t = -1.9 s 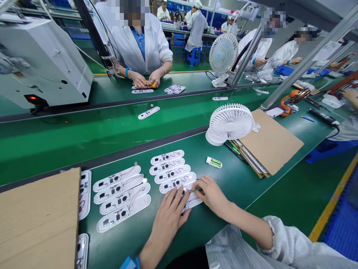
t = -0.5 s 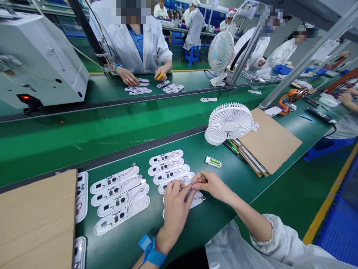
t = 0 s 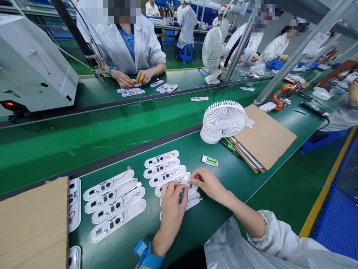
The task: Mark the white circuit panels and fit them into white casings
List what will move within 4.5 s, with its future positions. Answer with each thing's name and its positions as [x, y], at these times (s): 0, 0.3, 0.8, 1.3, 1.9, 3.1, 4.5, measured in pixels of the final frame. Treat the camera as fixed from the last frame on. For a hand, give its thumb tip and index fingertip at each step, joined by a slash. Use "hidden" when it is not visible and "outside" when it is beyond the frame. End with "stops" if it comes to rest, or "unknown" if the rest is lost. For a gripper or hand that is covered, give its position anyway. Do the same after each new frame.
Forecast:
thin green marker pen: [198, 178] [199, 178] [200, 179] [201, 182] hidden [193, 195] [192, 194]
left hand: [185, 188]/[188, 189] [185, 187]/[189, 189] [186, 186]/[189, 189] [186, 187]/[189, 190] [188, 199]/[188, 188] [179, 214]/[186, 204] [174, 222]/[187, 203]
right hand: [191, 178]/[192, 181] [201, 166]/[198, 175] [195, 181]/[194, 183] [193, 184]/[195, 185] [193, 185]/[194, 188] [190, 198]/[190, 199] [192, 196]/[191, 200]

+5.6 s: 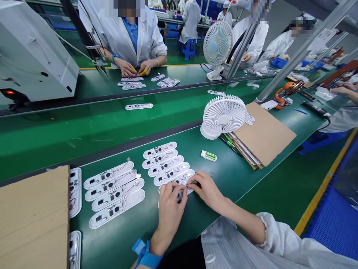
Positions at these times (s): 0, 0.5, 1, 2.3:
right hand: [190, 185]/[188, 186] [201, 166]/[196, 172] [189, 181]/[191, 186] [188, 186]/[192, 191]

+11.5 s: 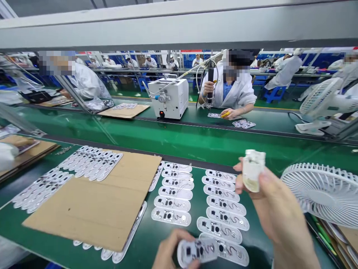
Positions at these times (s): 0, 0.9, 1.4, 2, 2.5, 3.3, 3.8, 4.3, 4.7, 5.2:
white battery holder with green batteries: [253, 170] [195, 205] hidden hidden hidden [189, 201] [218, 183] [225, 183] [205, 196] [203, 198]
white oval circuit panel: hidden [157, 223] [170, 210] [167, 215] [165, 214] [123, 165] [115, 167] stops
white oval circuit panel: [225, 250] [225, 250] [225, 250] [225, 250] [225, 250] [225, 250] [225, 250] [215, 259] [182, 204] [179, 202]
right hand: [258, 173]/[243, 164] [194, 216]/[183, 197] [176, 219]/[170, 224] [174, 223]/[169, 232] [173, 222]/[168, 228] [186, 194]/[181, 198] [219, 179]/[207, 179] [225, 179]/[213, 175] [200, 202]/[195, 192] [198, 205]/[189, 198]

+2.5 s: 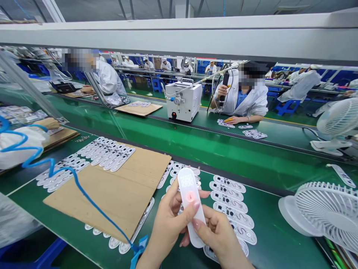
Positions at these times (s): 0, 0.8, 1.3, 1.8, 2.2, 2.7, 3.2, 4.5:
white battery holder with green batteries: hidden [202, 201] [234, 187] [241, 188] [220, 198] [219, 199] hidden hidden
white oval circuit panel: [192, 206] [140, 158] [132, 159] stops
white oval circuit panel: [226, 258] [226, 258] [226, 258] [221, 264] [200, 201] [198, 199] [200, 200] [190, 201]
left hand: [200, 198]/[190, 175] [145, 161]/[144, 157] [176, 189]/[180, 184] outside/[210, 251] [195, 203]/[187, 194] [196, 202]/[188, 192] [201, 193]/[186, 168] [188, 185]/[188, 178]
right hand: [191, 218]/[183, 223] [200, 193]/[192, 197] [237, 183]/[221, 182] [243, 184]/[228, 179] [215, 203]/[211, 193] [213, 205]/[204, 197] [199, 215]/[189, 216] [198, 205]/[182, 219]

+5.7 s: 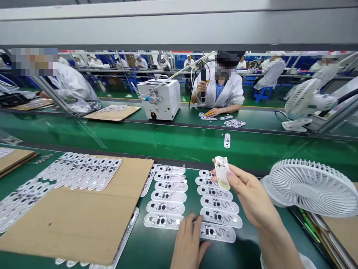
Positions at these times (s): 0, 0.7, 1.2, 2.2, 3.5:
white battery holder with green batteries: [222, 173] [200, 195] [192, 202] hidden [196, 193]
white oval circuit panel: [215, 232] [177, 217] [167, 213] [172, 209] [111, 176]
left hand: [204, 243]/[206, 222] [167, 218]/[161, 212] [165, 212]/[155, 206] [178, 204]/[161, 175] [117, 174]/[123, 169]
right hand: [224, 169]/[213, 165] [196, 202]/[189, 188] [190, 213]/[180, 198] [172, 224]/[168, 230] [198, 184]/[188, 189]

